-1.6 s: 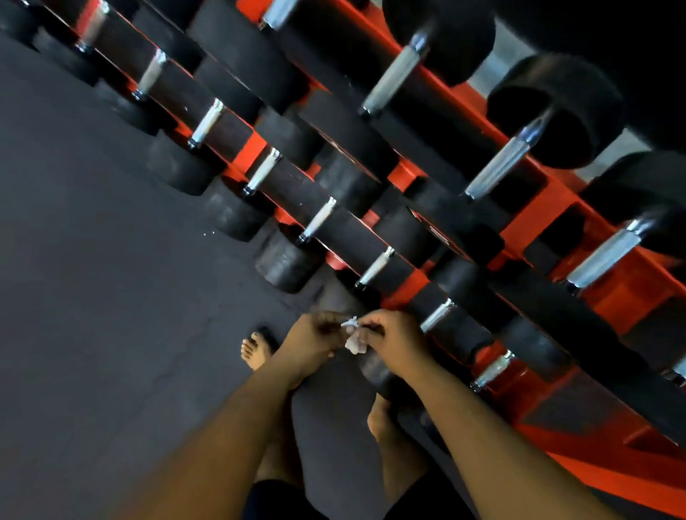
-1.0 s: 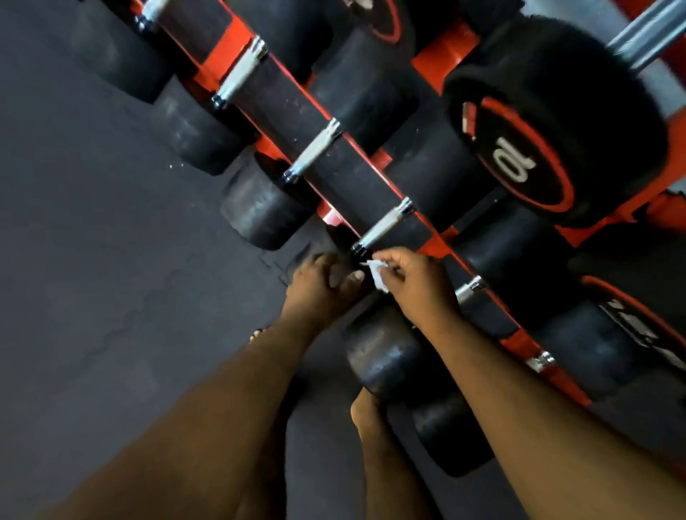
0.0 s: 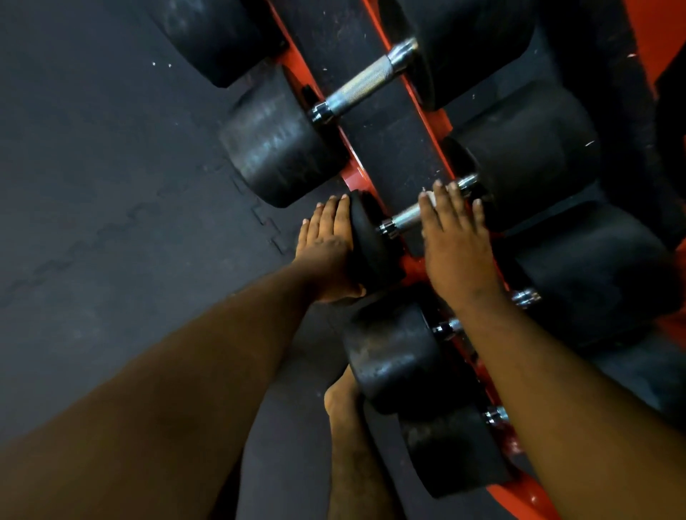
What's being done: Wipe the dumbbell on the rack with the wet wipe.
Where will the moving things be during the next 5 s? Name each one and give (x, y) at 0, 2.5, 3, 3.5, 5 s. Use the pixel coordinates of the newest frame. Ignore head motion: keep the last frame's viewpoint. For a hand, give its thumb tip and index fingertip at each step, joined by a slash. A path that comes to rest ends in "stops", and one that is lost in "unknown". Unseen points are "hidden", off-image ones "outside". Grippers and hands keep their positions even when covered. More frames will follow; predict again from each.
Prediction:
white wet wipe: (430, 197) hidden hidden hidden (485, 315)

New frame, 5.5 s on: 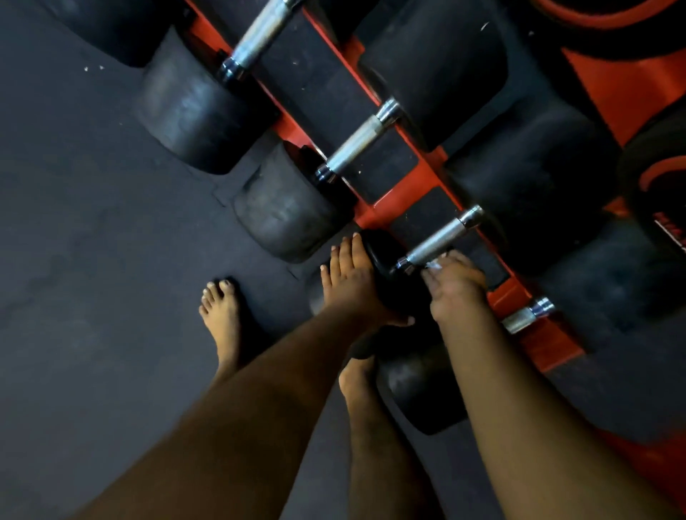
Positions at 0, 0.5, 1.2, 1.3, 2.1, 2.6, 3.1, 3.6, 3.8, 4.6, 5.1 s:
white wet wipe: (434, 264) (443, 256) (455, 246) (452, 249) (437, 225) (426, 223) (410, 273) (430, 235) (448, 214) (530, 345) (535, 322)
left hand: (411, 318)/(352, 231) (406, 320)/(351, 232) (406, 319)/(352, 231) (406, 319)/(351, 232) (406, 321)/(351, 233) (406, 319)/(353, 232) (406, 319)/(352, 232) (407, 318)/(354, 230) (406, 319)/(353, 231) (450, 379)/(447, 306) (483, 407)/(444, 316)
right hand: (431, 263)/(435, 252) (446, 224)/(456, 219) (445, 223)/(451, 223) (444, 228)/(451, 227) (435, 225)/(431, 229) (440, 238)/(424, 222) (431, 294)/(412, 275) (433, 230)/(429, 236) (450, 217)/(444, 217) (533, 350)/(535, 336) (515, 324)/(517, 314)

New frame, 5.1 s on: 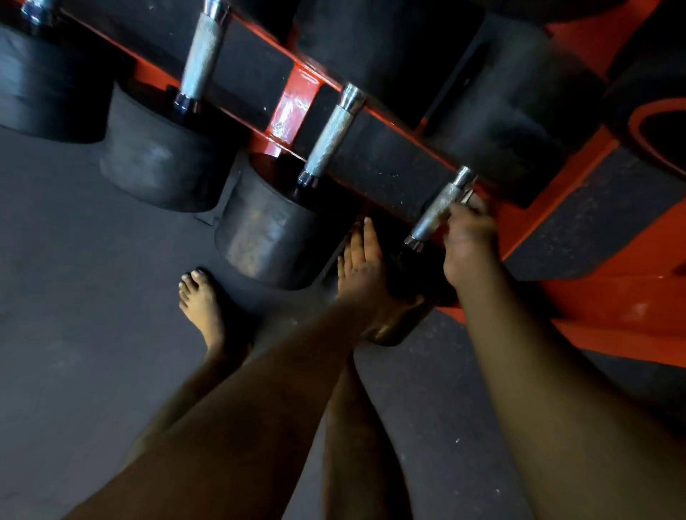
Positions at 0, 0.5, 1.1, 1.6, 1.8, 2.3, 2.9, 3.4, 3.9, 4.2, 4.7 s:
white wet wipe: (467, 197) (448, 220) (427, 245) (416, 242) (412, 241) (412, 240) (412, 239) (410, 241) (426, 252) (453, 357) hidden
left hand: (424, 297)/(363, 218) (420, 297)/(368, 215) (422, 298)/(369, 215) (420, 298)/(370, 216) (419, 298)/(369, 217) (417, 297)/(369, 216) (417, 296)/(369, 217) (416, 296)/(369, 216) (408, 296)/(363, 222) (429, 381)/(426, 326) unknown
right hand: (447, 206)/(449, 196) (416, 197)/(419, 203) (422, 251)/(425, 253) (412, 247)/(401, 229) (421, 234)/(407, 215) (420, 241)/(411, 216) (435, 231)/(413, 217) (436, 245)/(414, 230) (444, 262)/(422, 244) (473, 368)/(474, 334) unknown

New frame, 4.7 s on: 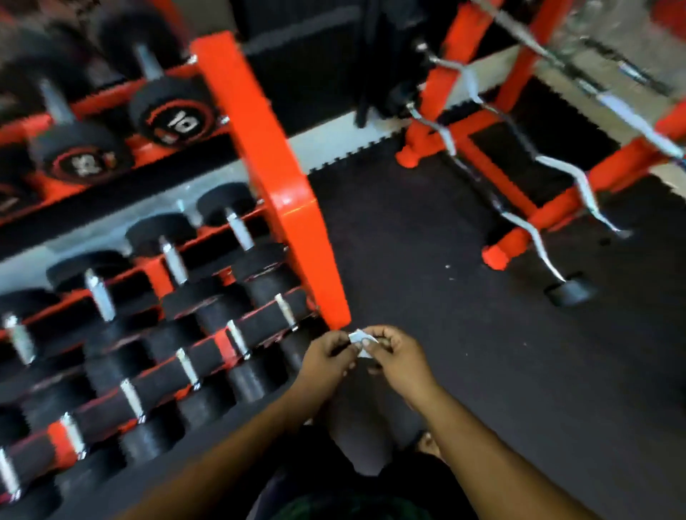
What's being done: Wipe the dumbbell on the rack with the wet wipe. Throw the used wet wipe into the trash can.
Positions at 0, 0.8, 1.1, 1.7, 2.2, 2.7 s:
white wet wipe: (362, 342) outside outside outside outside outside
left hand: (355, 349)/(356, 353) outside outside outside outside outside
right hand: (365, 343)/(362, 335) outside outside outside outside outside

